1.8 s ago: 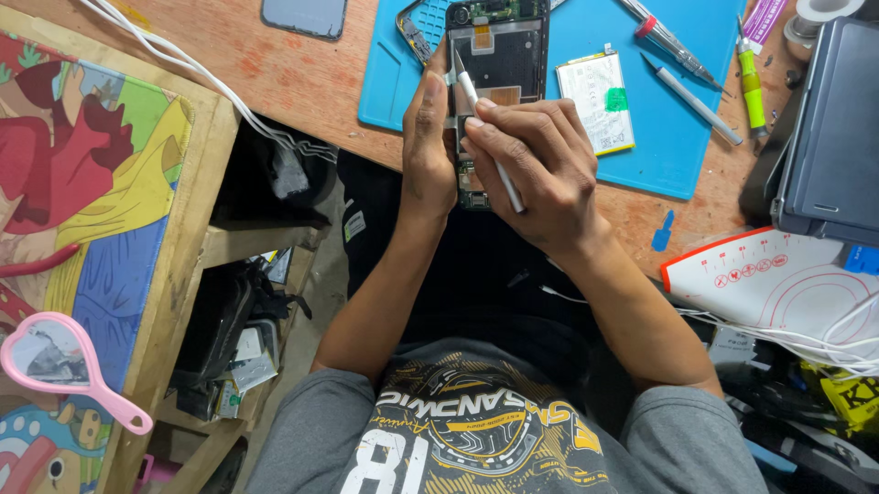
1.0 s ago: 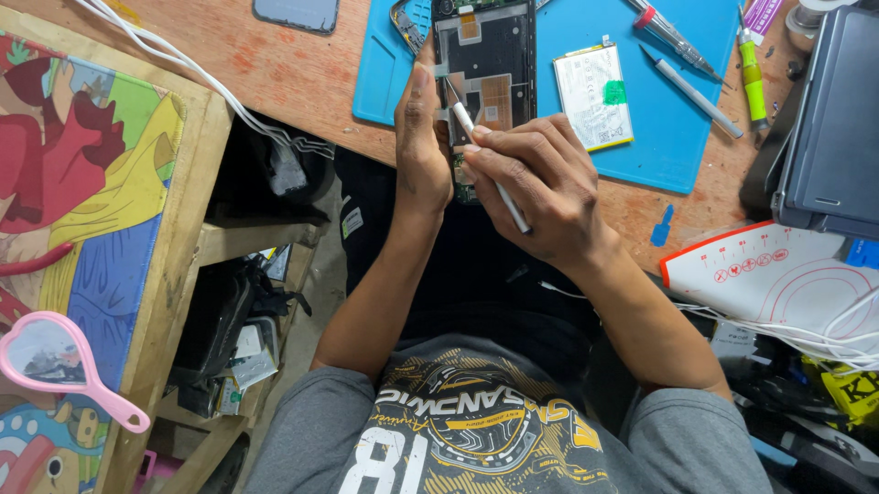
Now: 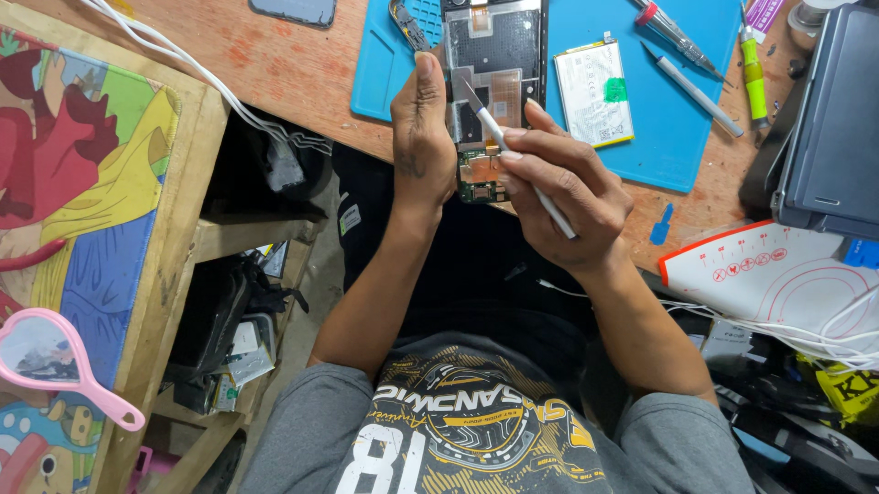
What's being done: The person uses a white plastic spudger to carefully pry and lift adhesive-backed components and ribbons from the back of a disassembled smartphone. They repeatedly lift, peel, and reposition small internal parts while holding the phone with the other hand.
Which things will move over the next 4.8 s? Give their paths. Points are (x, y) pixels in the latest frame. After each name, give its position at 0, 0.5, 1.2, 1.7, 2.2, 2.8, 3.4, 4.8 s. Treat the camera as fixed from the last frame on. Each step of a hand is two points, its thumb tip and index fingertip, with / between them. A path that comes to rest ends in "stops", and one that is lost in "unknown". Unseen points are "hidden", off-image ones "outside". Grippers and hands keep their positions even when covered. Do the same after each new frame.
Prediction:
disassembled black smartphone: (494, 75) (488, 79) (480, 78) (481, 81) (486, 83) (508, 93) (560, 96) (542, 134)
white-handled precision knife (spudger): (518, 159) (501, 171) (484, 194) (495, 210) (552, 188) (584, 162) (627, 156) (617, 191)
clear adhesive film strip: hidden hidden hidden hidden hidden hidden (509, 83) (491, 113)
left hand: (418, 58)/(476, 69) (412, 71)/(460, 37) (416, 73)/(432, 26) (416, 74)/(432, 25) (414, 74)/(438, 26) (428, 79)/(466, 26) (493, 121)/(496, 124) (485, 100)/(482, 110)
right hand: (505, 169)/(506, 155) (483, 180)/(483, 164) (468, 196)/(467, 185) (480, 210)/(479, 202) (528, 186)/(536, 164) (528, 139)/(584, 84) (575, 138)/(630, 100) (562, 174)/(613, 138)

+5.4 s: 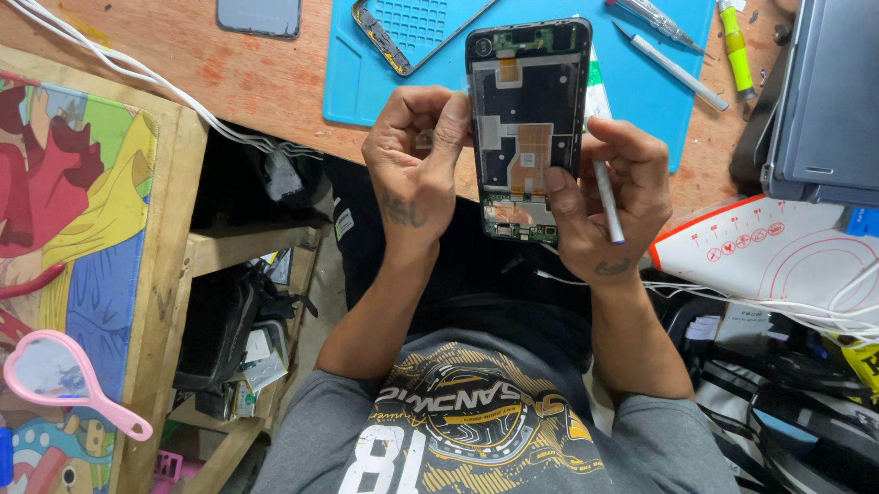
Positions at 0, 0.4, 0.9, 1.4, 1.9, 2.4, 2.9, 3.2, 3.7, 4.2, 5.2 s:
disassembled black smartphone: (527, 129) (527, 119) (525, 143) (522, 155) (529, 158) (522, 155) (517, 149) (516, 149) (515, 157) (548, 168) (558, 157)
white-handled precision knife (spudger): (603, 185) (602, 181) (583, 222) (548, 179) (537, 184) (526, 191) (527, 205) (532, 210) (696, 263) (601, 251) (619, 236)
clear adhesive film strip: (471, 117) (473, 118) (475, 121) (477, 123) (480, 124) (476, 124) (469, 125) (468, 125) (455, 124) (474, 125) (364, 162)
left hand: (462, 101)/(464, 104) (516, 137)/(521, 122) (514, 156)/(510, 112) (498, 162)/(508, 120) (475, 148)/(505, 116) (472, 143)/(497, 107) (465, 141)/(489, 103) (462, 141)/(491, 106) (451, 134)/(489, 117) (453, 136)/(503, 128) (522, 220)/(511, 145)
right hand: (554, 168)/(600, 131) (566, 175)/(608, 131) (679, 313)/(597, 199) (527, 181)/(538, 173) (511, 187)/(524, 177) (507, 191)/(517, 179) (509, 207)/(518, 193) (520, 212)/(528, 199) (708, 267)/(672, 229) (559, 220)/(554, 223) (585, 215)/(555, 212)

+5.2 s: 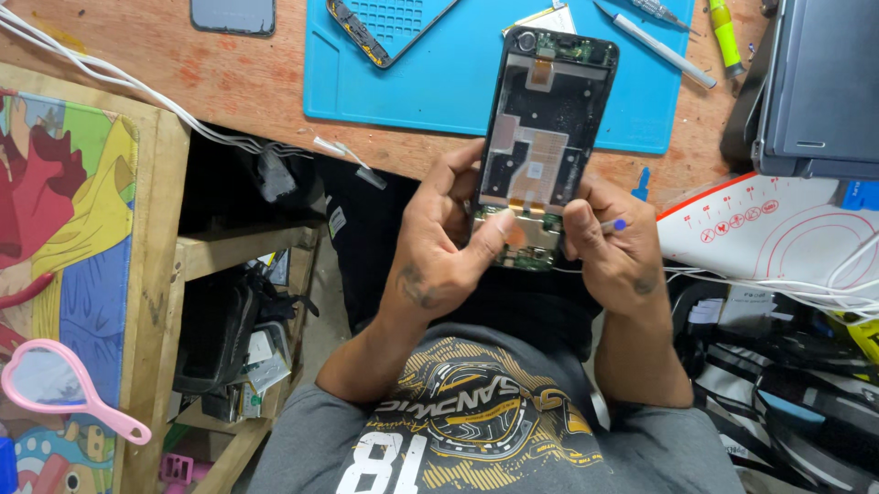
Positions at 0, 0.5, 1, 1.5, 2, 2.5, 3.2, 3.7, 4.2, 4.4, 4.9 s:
disassembled black smartphone: (543, 148) (511, 213) (511, 131) (485, 96) (490, 108) (496, 116) stops
white-handled precision knife (spudger): (608, 226) (682, 211) (604, 228) (646, 254) (622, 182) (558, 181) (539, 178) (534, 176) (532, 176) stops
left hand: (507, 215)/(493, 138) (465, 199)/(456, 131) (507, 181)/(493, 108) (452, 89)/(481, 43) (489, 103)/(499, 73) (446, 99)/(491, 82) (449, 99)/(491, 91) (452, 96)/(492, 96) (453, 97)/(498, 96) (453, 98)/(498, 88) (451, 97)/(495, 82)
right hand: (572, 206)/(544, 204) (620, 197)/(623, 153) (573, 214)/(542, 185) (735, 220)/(624, 218) (597, 173)/(621, 158) (518, 141)/(536, 127) (501, 131)/(528, 141) (495, 132)/(521, 139) (493, 132)/(521, 142) (493, 132)/(518, 142) (491, 137)/(519, 149)

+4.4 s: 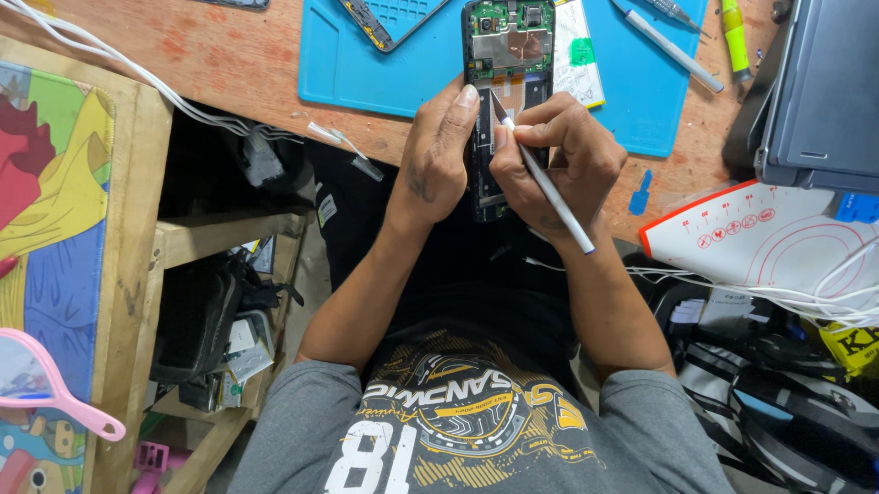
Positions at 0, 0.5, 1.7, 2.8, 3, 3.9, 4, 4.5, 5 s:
white-handled precision knife (spudger): (540, 174) (538, 179) (534, 185) (533, 193) (534, 194) (533, 207) (533, 207) (532, 210) (531, 214)
left hand: (466, 88)/(510, 79) (463, 87)/(507, 73) (463, 86)/(503, 88) (459, 84)/(494, 105) (461, 83)/(494, 104) (462, 83)/(495, 99) (460, 83)/(494, 101) (458, 80)/(486, 112) (457, 80)/(481, 119)
right hand: (503, 126)/(529, 138) (501, 130)/(530, 145) (499, 134)/(526, 149) (498, 143)/(526, 158) (499, 145)/(526, 160) (497, 156)/(522, 171) (497, 156)/(522, 171) (496, 161)/(519, 176) (496, 168)/(521, 183)

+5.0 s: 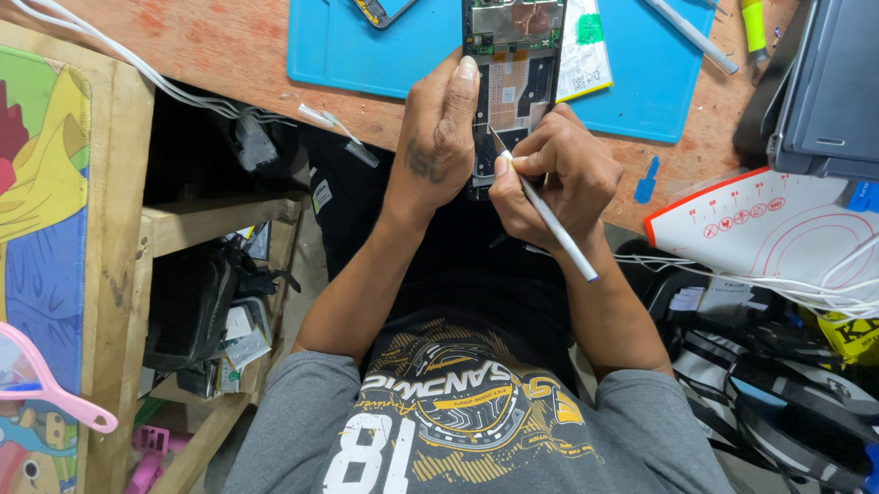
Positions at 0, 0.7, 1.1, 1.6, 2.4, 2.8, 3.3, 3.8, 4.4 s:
disassembled black smartphone: (512, 85) (512, 85) (513, 85) (515, 84) (523, 107) stops
white-handled precision knife (spudger): (540, 204) (540, 212) (541, 212) (543, 208) (564, 198) (563, 199) (565, 203) (567, 203) (574, 204)
left hand: (464, 58)/(488, 100) (464, 57)/(499, 89) (465, 56)/(499, 87) (468, 56)/(502, 67) (499, 70)/(520, 34) (508, 68)/(533, 36) (507, 69)/(533, 41) (506, 66)/(534, 44) (506, 68)/(537, 52)
right hand: (503, 154)/(529, 171) (504, 159)/(530, 179) (504, 161)/(530, 178) (502, 158)/(527, 172) (511, 168)/(531, 161) (515, 165)/(536, 164) (515, 166)/(535, 168) (519, 169)/(537, 171) (524, 174)/(540, 173)

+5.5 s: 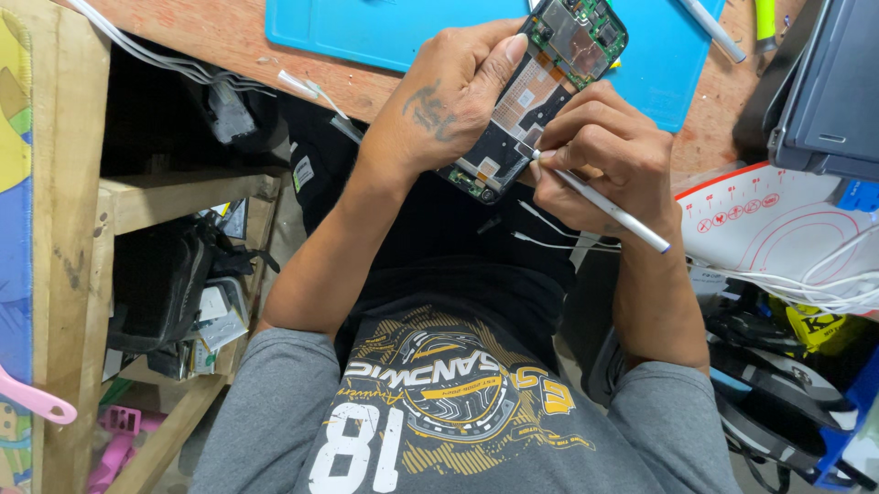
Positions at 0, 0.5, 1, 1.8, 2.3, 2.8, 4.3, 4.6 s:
disassembled black smartphone: (532, 91) (532, 92) (531, 92) (531, 92) (531, 93) (535, 90) (507, 102) (507, 102)
white-handled precision knife (spudger): (591, 195) (595, 196) (596, 197) (601, 199) (600, 195) (633, 197) (575, 175) (573, 173)
left hand: (523, 37)/(553, 26) (523, 39)/(551, 28) (522, 38)/(550, 31) (523, 39)/(550, 32) (521, 41)/(550, 29) (523, 32)/(551, 20) (522, 78)/(515, 44) (520, 76)/(518, 62)
right hand: (543, 158)/(558, 161) (543, 161)/(563, 161) (549, 165)/(564, 163) (548, 166)/(564, 164) (550, 167)/(565, 165) (566, 165)/(587, 161) (539, 124)/(562, 124) (537, 123)/(562, 122)

